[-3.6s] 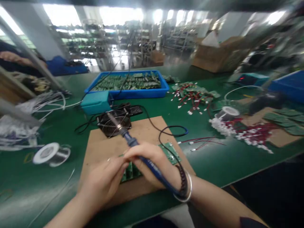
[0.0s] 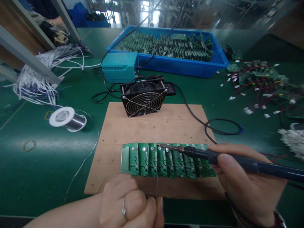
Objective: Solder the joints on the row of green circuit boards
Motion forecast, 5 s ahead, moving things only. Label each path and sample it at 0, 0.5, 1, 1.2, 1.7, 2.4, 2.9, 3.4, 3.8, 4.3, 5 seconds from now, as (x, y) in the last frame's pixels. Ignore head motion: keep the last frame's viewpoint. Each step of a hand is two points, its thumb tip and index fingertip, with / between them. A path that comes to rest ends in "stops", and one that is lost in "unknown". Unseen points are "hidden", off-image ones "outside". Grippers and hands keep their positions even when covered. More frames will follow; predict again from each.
dark blue soldering iron: (228, 161) (225, 162) (246, 156) (233, 140) (220, 141) (220, 144) (220, 144) (216, 144) (219, 143) (214, 144) (213, 145)
strand of solder wire: hidden (157, 183) (156, 188) (154, 193) (148, 194) (150, 183) (149, 180) (148, 177) (148, 176) (146, 172) (147, 170)
right hand: (215, 153)/(209, 153) (210, 153)/(204, 153) (235, 141)/(227, 151) (219, 130)/(211, 138) (208, 131)/(202, 137) (210, 134)/(203, 139) (209, 135)/(203, 139) (205, 134)/(199, 137) (210, 134)/(202, 138) (205, 134)/(198, 138) (205, 134)/(198, 138)

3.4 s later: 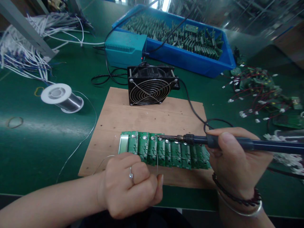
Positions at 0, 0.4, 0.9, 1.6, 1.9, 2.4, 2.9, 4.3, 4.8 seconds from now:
dark blue soldering iron: (225, 142) (228, 142) (223, 142) (222, 143) (222, 141) (221, 139) (221, 138) (216, 135) (220, 134)
strand of solder wire: (157, 168) (157, 167) (155, 163) (156, 162) (155, 161) (154, 160) (153, 159) (152, 157) (151, 157)
left hand: (157, 173)/(148, 183) (155, 172)/(148, 182) (155, 168)/(148, 176) (152, 168)/(146, 174) (150, 165)/(146, 174) (152, 166)/(145, 172) (151, 165)/(146, 173) (145, 160)/(144, 169) unknown
right hand: (214, 132)/(207, 135) (218, 133)/(210, 136) (214, 132)/(206, 136) (215, 132)/(205, 136) (214, 131)/(205, 135) (212, 129)/(205, 133) (214, 127)/(205, 132) (209, 125)/(202, 129) (211, 126)/(203, 130)

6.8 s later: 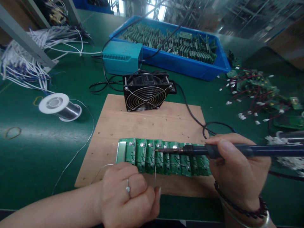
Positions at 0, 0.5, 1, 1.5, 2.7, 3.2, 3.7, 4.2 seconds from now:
dark blue soldering iron: (223, 151) (225, 151) (228, 151) (228, 153) (228, 157) (233, 158) (230, 159) (236, 160)
strand of solder wire: hidden (157, 179) (156, 181) (157, 184) (156, 183) (157, 187) (155, 184) (156, 190)
right hand: (215, 140)/(207, 146) (216, 139)/(208, 145) (218, 139)/(210, 146) (219, 140)/(211, 148) (217, 143)/(210, 151) (225, 145)/(216, 153) (218, 145)/(210, 153) (226, 146)/(216, 154)

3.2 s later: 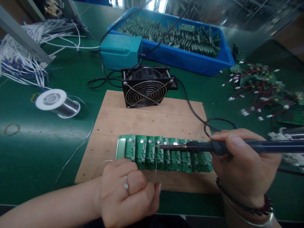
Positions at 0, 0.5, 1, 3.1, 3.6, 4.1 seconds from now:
dark blue soldering iron: (229, 148) (226, 148) (232, 149) hidden outside outside
right hand: (222, 135)/(213, 143) (216, 136)/(207, 144) (223, 137)/(213, 144) unknown

